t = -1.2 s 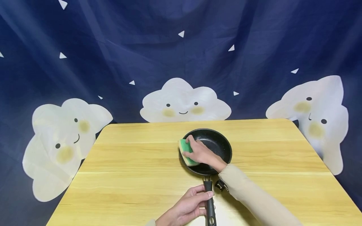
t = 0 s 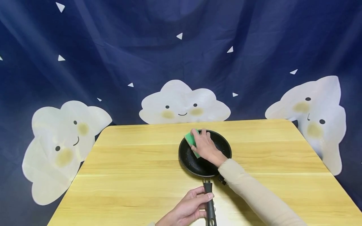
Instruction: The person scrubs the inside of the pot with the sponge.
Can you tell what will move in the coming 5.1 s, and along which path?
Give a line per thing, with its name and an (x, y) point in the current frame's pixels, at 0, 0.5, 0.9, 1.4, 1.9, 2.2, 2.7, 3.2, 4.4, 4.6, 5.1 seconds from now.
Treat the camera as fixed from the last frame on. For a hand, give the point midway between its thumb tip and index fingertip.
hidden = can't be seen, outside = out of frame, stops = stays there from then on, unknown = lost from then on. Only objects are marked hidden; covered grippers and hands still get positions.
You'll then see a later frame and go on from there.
green and yellow sponge: (194, 144) (197, 138) (201, 137) (205, 138) (206, 140) (207, 143) (208, 148) (208, 153) (205, 158) (204, 160) (202, 161)
right hand: (190, 141) (195, 139) (199, 139) (204, 140) (206, 144) (206, 145) (206, 150) (207, 156) (204, 162) (203, 163) (201, 165)

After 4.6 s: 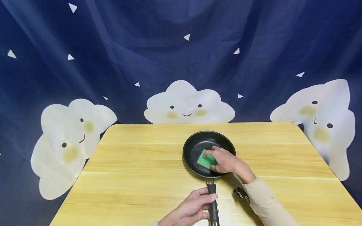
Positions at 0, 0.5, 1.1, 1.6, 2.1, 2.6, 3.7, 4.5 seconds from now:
green and yellow sponge: (208, 160) (206, 162) (205, 163) (202, 164) (199, 165) (196, 164) (191, 158) (191, 153)
right hand: (207, 164) (205, 165) (203, 166) (199, 165) (195, 164) (191, 162) (186, 152) (186, 148)

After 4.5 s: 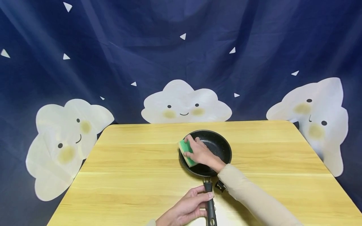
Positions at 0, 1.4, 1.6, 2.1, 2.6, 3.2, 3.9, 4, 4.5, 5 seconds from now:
green and yellow sponge: (188, 153) (196, 139) (197, 138) (199, 138) (202, 138) (205, 139) (209, 144) (209, 145) (210, 149) (210, 153)
right hand: (183, 148) (194, 140) (197, 140) (200, 140) (204, 142) (205, 145) (209, 149) (210, 149) (210, 154) (210, 158)

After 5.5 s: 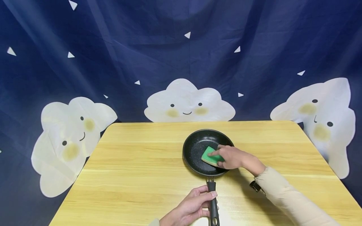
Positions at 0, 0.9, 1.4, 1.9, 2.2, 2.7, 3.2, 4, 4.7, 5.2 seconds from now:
green and yellow sponge: (212, 157) (208, 164) (205, 165) (202, 166) (201, 166) (197, 164) (193, 160) (192, 152) (194, 147) (198, 141)
right hand: (212, 160) (208, 167) (205, 167) (201, 168) (199, 167) (193, 163) (189, 158) (187, 149) (190, 145) (195, 142)

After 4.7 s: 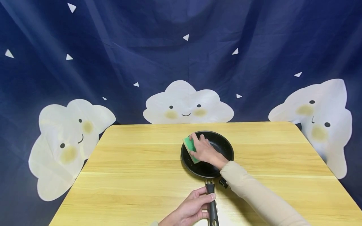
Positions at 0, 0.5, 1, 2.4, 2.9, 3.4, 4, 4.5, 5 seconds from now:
green and yellow sponge: (193, 149) (197, 142) (200, 141) (211, 146) (211, 151) (209, 155) (206, 157) (198, 160) (195, 161)
right hand: (189, 146) (194, 143) (199, 143) (211, 150) (211, 155) (208, 160) (205, 163) (197, 165) (193, 162)

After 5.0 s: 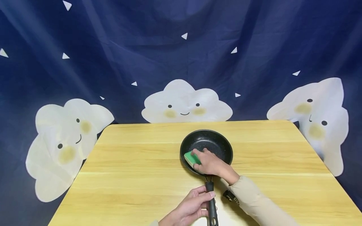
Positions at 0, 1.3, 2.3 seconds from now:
green and yellow sponge: (194, 161) (196, 164) (239, 145)
right hand: (192, 162) (191, 160) (235, 142)

